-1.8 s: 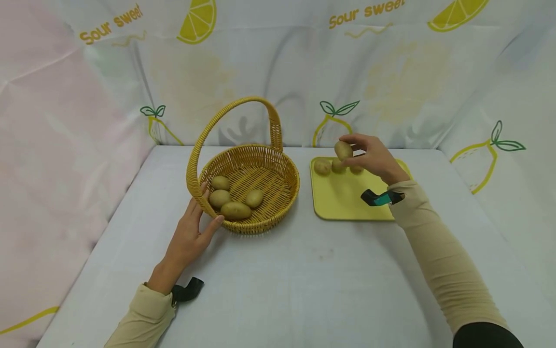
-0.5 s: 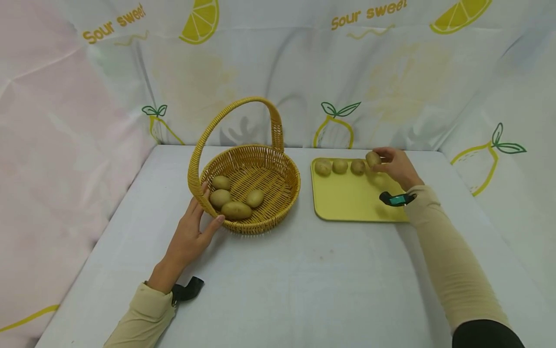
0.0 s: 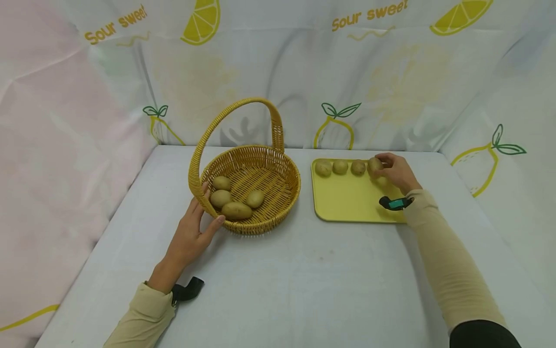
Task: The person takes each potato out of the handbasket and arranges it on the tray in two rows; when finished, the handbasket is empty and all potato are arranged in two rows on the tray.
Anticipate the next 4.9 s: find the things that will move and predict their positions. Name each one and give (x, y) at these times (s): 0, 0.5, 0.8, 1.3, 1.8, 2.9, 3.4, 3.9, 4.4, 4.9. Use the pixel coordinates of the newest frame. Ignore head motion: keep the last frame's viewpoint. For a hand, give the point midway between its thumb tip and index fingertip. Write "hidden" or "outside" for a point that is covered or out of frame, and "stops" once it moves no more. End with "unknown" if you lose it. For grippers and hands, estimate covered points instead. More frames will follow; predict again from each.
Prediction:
right hand: (369, 165) (370, 168) (370, 166) (361, 152) (323, 145) (253, 168) (245, 186) (249, 199) stops

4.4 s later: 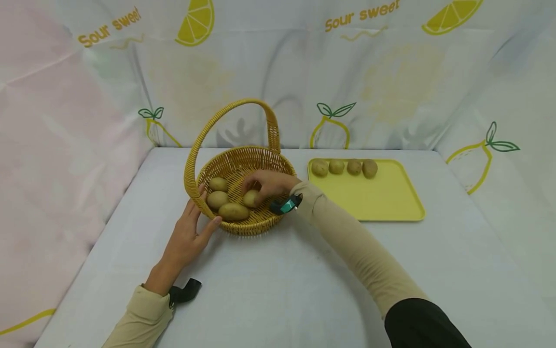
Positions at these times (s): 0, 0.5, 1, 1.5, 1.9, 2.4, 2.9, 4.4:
small brown potato: (252, 198) (252, 195) (251, 187) (260, 176) (273, 171) (298, 166) (332, 160) (389, 157)
right hand: (242, 200) (243, 198) (242, 188) (251, 177) (266, 172) (291, 167) (326, 160) (387, 156)

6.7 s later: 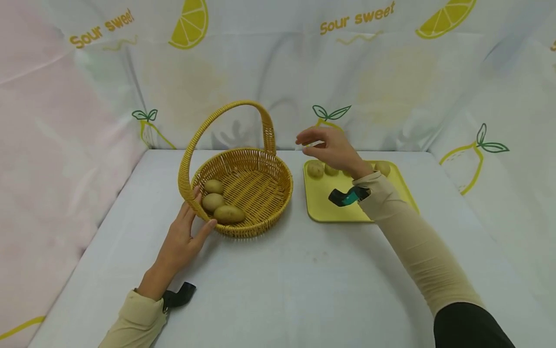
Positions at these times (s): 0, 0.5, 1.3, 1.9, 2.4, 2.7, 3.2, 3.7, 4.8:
small brown potato: (214, 187) (214, 187) (214, 187) (218, 187) (222, 184) (221, 173) (241, 167) (265, 164) (311, 174)
right hand: (295, 144) (244, 151) (210, 173) (211, 186) (213, 186) (212, 175) (230, 168) (257, 166) (303, 175)

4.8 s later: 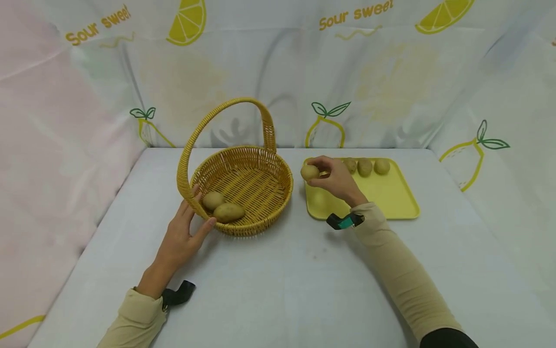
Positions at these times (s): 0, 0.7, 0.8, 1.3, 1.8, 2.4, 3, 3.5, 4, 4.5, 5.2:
small brown potato: (310, 172) (317, 178) (318, 179) stops
right hand: (303, 173) (310, 179) (311, 179) (311, 182) (312, 182) (314, 170) (260, 161) (228, 171) (210, 186) (208, 199) (210, 198)

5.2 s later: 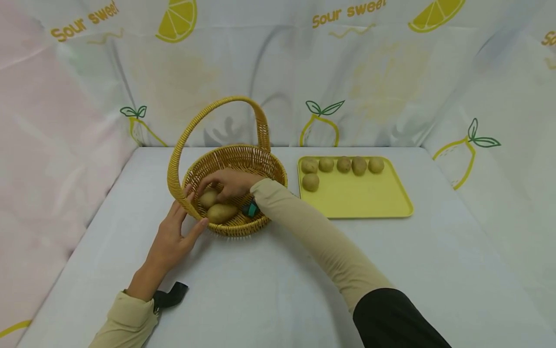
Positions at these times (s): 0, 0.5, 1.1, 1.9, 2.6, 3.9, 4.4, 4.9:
round brown potato: (209, 198) (208, 197) (207, 184) (218, 173) (227, 173) (251, 169) (269, 168) (295, 162)
right hand: (203, 198) (199, 199) (198, 187) (208, 175) (217, 176) (241, 171) (260, 169) (287, 161)

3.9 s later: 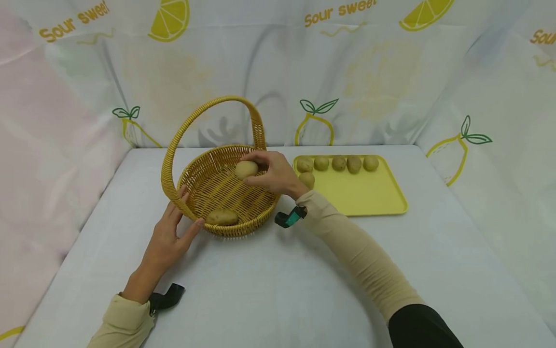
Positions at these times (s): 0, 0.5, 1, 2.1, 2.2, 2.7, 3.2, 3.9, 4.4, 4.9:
round brown potato: (246, 169) (265, 168) (290, 161) (323, 170) (323, 171) (326, 177) stops
right hand: (237, 171) (256, 169) (282, 161) (317, 168) (318, 169) (320, 175) (320, 177) (319, 177) (294, 164) (235, 180)

